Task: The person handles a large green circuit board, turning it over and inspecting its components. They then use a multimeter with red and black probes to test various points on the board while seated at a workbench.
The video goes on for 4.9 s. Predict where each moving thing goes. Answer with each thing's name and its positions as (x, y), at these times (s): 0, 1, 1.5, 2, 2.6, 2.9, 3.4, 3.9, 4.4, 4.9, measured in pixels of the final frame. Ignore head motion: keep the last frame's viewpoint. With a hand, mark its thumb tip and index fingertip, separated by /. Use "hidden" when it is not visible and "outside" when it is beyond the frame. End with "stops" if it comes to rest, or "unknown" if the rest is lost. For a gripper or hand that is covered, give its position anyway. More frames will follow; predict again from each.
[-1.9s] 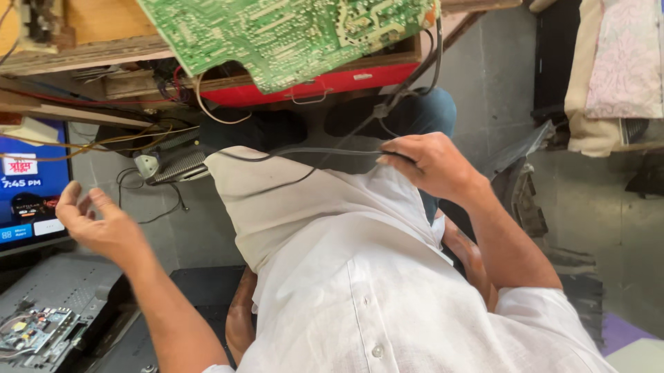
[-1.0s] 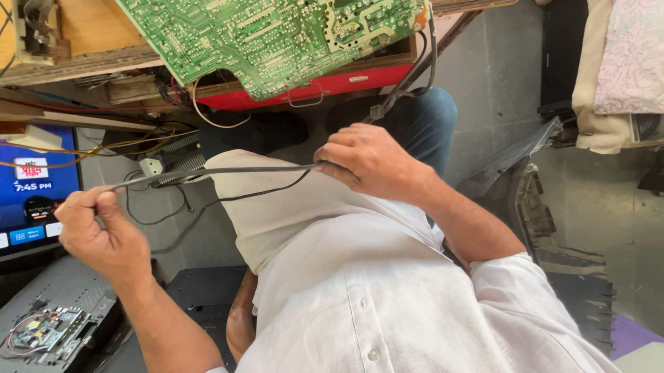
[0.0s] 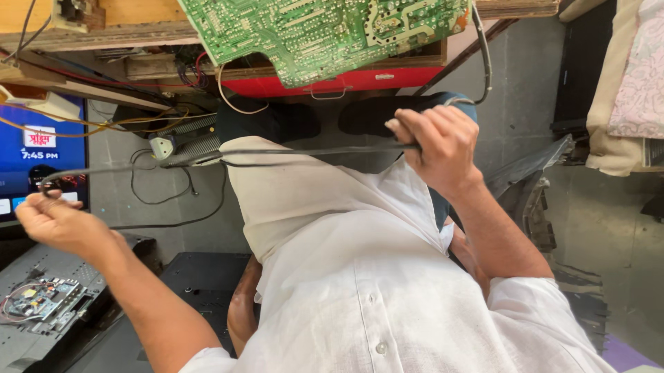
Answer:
black power cord with plug: (270, 152) (250, 160) (254, 153) (244, 157) (245, 155) (246, 155) (245, 155) (242, 156) (243, 162) (249, 159)
left hand: (44, 198)/(56, 196) (178, 153)/(181, 139) (194, 156)/(184, 143) (47, 132)/(54, 122) outside/(6, 106) outside/(20, 106) outside/(18, 96) outside/(8, 93) outside/(2, 89) outside/(5, 86)
right hand: (389, 125)/(399, 116) (243, 161)/(247, 149) (205, 152)/(183, 127) (217, 134)/(210, 118) (257, 134)/(254, 125) (264, 137)/(264, 129) (271, 134)/(271, 128) (282, 129)/(282, 125) (277, 161)/(276, 155) (337, 166)/(336, 160)

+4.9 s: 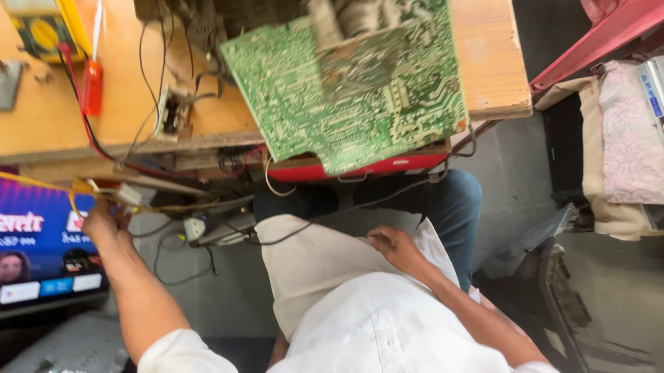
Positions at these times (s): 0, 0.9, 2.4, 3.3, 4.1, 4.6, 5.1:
black power cord with plug: (285, 237) (284, 231) (291, 222) stops
left hand: (97, 187)/(101, 185) (112, 177)/(101, 175) (182, 146)/(151, 143) (40, 125)/(64, 125) outside outside outside
right hand: (372, 241)/(370, 236) (399, 225)/(394, 222) (416, 200)/(407, 201) (416, 201)/(408, 201) (422, 202)/(413, 202) stops

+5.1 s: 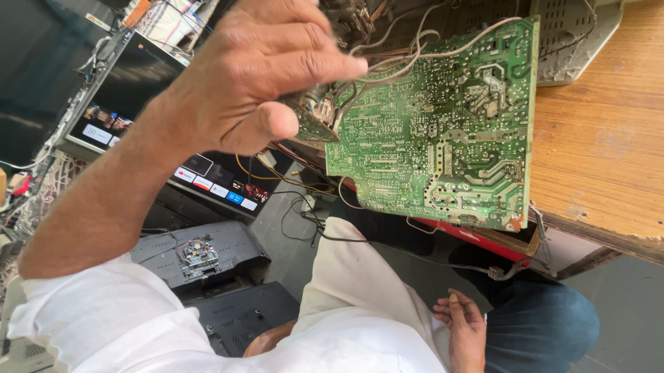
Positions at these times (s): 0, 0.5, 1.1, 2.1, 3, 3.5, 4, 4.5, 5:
large green circuit board: (441, 130) (441, 130) (441, 130) (441, 130) (441, 130) (384, 205) stops
left hand: (280, 133)/(352, 73) (337, 118)/(372, 88) (364, 101)/(374, 88) (217, 175)/(226, 147) (303, 190)/(299, 171) (307, 195)/(298, 176) stops
right hand: (453, 298)/(448, 291) (456, 296)/(451, 290) (457, 292)/(451, 286) (450, 311)/(449, 305) (457, 258)/(476, 251) (462, 255)/(474, 253) (465, 254)/(481, 251) (461, 255)/(480, 251) (469, 255)/(483, 254)

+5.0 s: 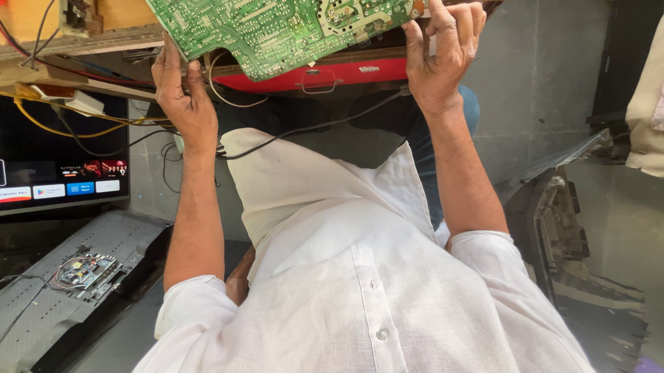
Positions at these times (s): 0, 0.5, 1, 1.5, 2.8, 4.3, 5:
large green circuit board: (288, 27) (286, 27) (295, 24) (297, 25) outside outside outside
left hand: (195, 61)/(168, 33) (198, 61)/(172, 34) (196, 61)/(168, 32) (194, 62)/(165, 33) (190, 59)/(162, 27) (202, 39)/(175, 5) (208, 34)/(180, 0)
right hand: (407, 18)/outside (384, 44)/outside (385, 54)/(415, 35) (345, 56)/(342, 54) (335, 49)/(336, 51) (346, 30)/(350, 35) (348, 31)/(352, 31)

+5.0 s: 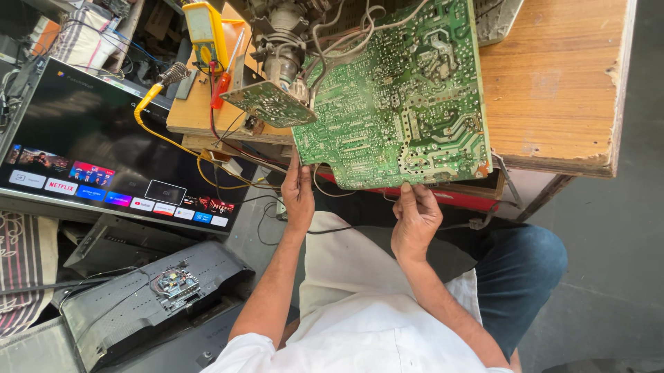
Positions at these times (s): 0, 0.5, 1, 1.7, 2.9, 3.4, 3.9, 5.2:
left hand: (306, 168)/(296, 146) (308, 166)/(298, 144) (307, 164)/(298, 142) (308, 164)/(299, 142) (213, 87)/(269, 43) (352, 60)/(355, 56) (352, 55)/(360, 60) (267, 83)/(283, 86)
right hand: (406, 188)/(410, 188) (412, 188)/(411, 188) (411, 181)/(405, 186) (408, 182)/(403, 188) (402, 185)/(399, 188) (404, 185)/(400, 187) (402, 184)/(401, 186) (395, 188)/(394, 190)

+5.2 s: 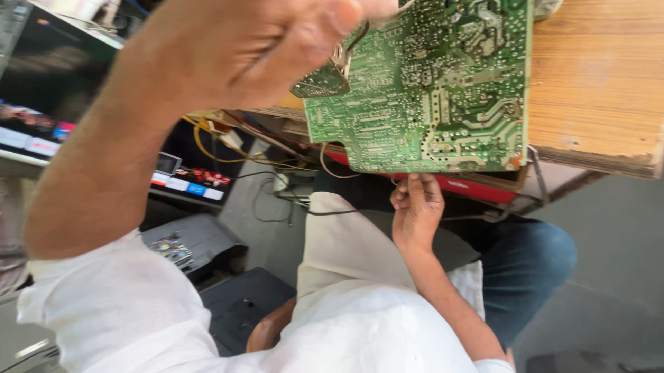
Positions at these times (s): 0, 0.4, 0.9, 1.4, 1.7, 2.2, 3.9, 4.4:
large green circuit board: (427, 85) (414, 85) (412, 97) stops
yellow multimeter with red and black leads: outside outside outside hidden hidden hidden (169, 2) hidden
left hand: (307, 31)/(320, 40) (96, 87)/(130, 61) (280, 168)/(286, 174) (304, 190)/(312, 198) (292, 189)/(297, 191) (303, 198)/(306, 217) outside unknown
right hand: (416, 174)/(414, 177) (403, 182)/(401, 182) (387, 213)/(384, 209) (343, 225)/(336, 228) (334, 227)/(328, 231) (333, 230)/(327, 233) (272, 208)/(274, 210) (251, 217)/(253, 217)

